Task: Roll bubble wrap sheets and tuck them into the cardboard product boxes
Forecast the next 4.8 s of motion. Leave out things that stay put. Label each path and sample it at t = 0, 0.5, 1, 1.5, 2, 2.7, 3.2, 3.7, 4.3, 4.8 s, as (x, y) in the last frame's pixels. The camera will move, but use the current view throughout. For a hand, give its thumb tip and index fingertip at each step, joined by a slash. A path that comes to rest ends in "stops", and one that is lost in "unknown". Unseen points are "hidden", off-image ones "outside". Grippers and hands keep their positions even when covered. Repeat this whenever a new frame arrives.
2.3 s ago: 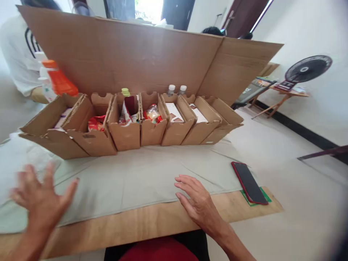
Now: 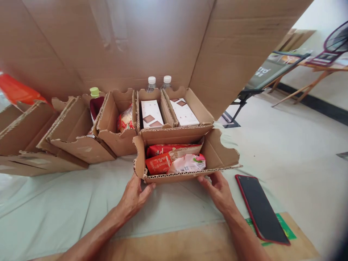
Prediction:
cardboard box with red snack packets: (182, 156) (186, 154) (187, 145) stops
bubble wrap sheet: hidden hidden hidden outside outside (118, 215) (120, 212) (130, 222) (137, 218) (133, 229)
left hand: (153, 182)/(151, 174) (151, 181)/(151, 168) outside/(142, 241) outside outside (115, 247)/(133, 233) (108, 244)/(128, 233) (103, 249)/(122, 235) (113, 239)/(125, 221) (106, 244)/(119, 234)

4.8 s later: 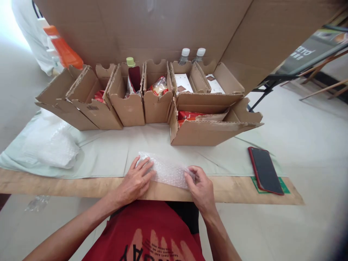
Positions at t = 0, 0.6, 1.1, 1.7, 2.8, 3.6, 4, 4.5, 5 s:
cardboard box with red snack packets: (211, 122) (211, 122) (211, 122) (211, 122) (211, 122) (211, 122) (217, 142) (218, 148) (217, 136)
bubble wrap sheet: (166, 172) (158, 175) (154, 177) (149, 165) (144, 166) (189, 181) (193, 151) (197, 113) (194, 121)
left hand: (146, 178)/(155, 174) (138, 177)/(151, 171) (139, 203)/(152, 191) (139, 180)/(139, 164) (136, 169)/(136, 160) (178, 177)/(179, 178) (184, 135)/(196, 134) (182, 138)/(194, 134) (186, 138)/(195, 134)
right hand: (186, 172)/(186, 169) (176, 198)/(184, 179) (165, 193)/(167, 180) (158, 183)/(152, 180) (153, 172)/(149, 168) (197, 179)/(192, 182) unknown

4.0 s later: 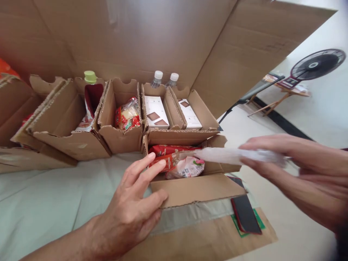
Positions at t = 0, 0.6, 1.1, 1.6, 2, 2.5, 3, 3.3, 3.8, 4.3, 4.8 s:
cardboard box with red snack packets: (193, 170) (191, 180) (192, 168) (187, 157) (183, 196) (179, 206) (172, 211) (254, 237) (257, 160) (220, 119) (220, 119)
cardboard box with white carton: (196, 111) (196, 111) (196, 111) (196, 111) (196, 111) (196, 111) (196, 111) (196, 111) (196, 111) (196, 111) (196, 127)
bubble wrap sheet: (163, 222) (168, 159) (166, 165) (164, 170) (150, 210) (133, 222) (143, 207) hidden hidden hidden hidden
left hand: (152, 193)/(166, 192) (149, 194)/(165, 191) (155, 194)/(166, 190) (151, 190)/(136, 156) (136, 234)/(136, 207) (129, 234)/(127, 200) (136, 225)/(133, 197) (171, 226)/(169, 188) (163, 222)/(170, 203) (161, 219)/(171, 205) (159, 214)/(166, 197)

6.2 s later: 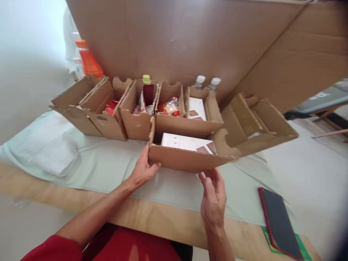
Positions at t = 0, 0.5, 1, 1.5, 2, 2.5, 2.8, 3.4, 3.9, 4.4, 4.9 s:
bubble wrap sheet: hidden (41, 155) (61, 155) (130, 186) (148, 192) (155, 189) (156, 188) (154, 195) (150, 208) (126, 186) (125, 178)
left hand: (160, 162)/(156, 143) (101, 170)/(102, 155) (71, 164)/(73, 167) (120, 204)/(125, 194) (118, 185)/(119, 169) (136, 195)/(146, 190) (138, 187)/(143, 185) (124, 187)/(122, 191) (119, 190)/(118, 179) (114, 165)/(120, 154) (115, 200)/(123, 198)

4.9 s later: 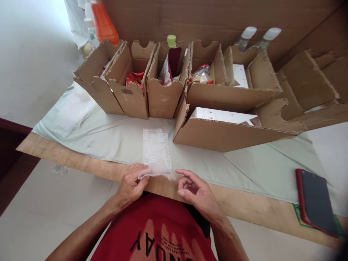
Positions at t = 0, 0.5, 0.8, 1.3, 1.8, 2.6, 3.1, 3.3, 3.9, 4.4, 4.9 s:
bubble wrap sheet: (157, 154) (159, 151) (159, 150) (163, 159) (160, 156) (161, 163) (157, 157) (161, 162) (201, 188) (212, 89) (196, 114)
left hand: (147, 173)/(154, 172) (147, 162)/(145, 146) (146, 162)/(148, 149) (149, 173)/(153, 169) (149, 164)/(151, 161) (150, 162)/(154, 156) (147, 160)/(146, 151) (158, 169)/(160, 162) (196, 189)/(199, 184) (175, 154)/(179, 151) (173, 154)/(178, 151)
right hand: (175, 187)/(173, 172) (165, 165)/(166, 151) (169, 177)/(165, 166) (162, 174)/(162, 176) (166, 166)/(162, 165) (167, 169)/(164, 163) (165, 163)/(162, 160) (170, 168)/(164, 165) (215, 186)/(213, 187) (226, 87)/(226, 87) (198, 106)/(198, 110)

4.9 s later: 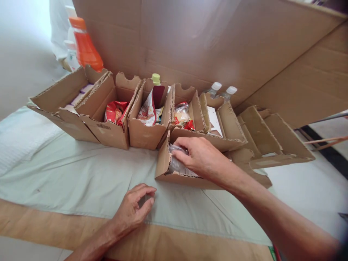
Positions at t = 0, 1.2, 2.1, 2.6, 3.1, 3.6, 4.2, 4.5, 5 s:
cardboard box with white carton: (204, 165) (204, 165) (258, 251) (294, 219) (287, 208) (285, 198) (257, 156) (250, 147) (262, 147)
bubble wrap sheet: (177, 158) (171, 160) (179, 204) (230, 168) hidden hidden hidden hidden hidden
left hand: (151, 199)/(158, 195) (164, 186)/(155, 153) (178, 229)/(180, 197) (227, 189)/(231, 170) (230, 178)/(224, 163) (244, 194)/(228, 168) (233, 185)/(222, 164) (222, 169)/(219, 155) (222, 177)/(224, 164)

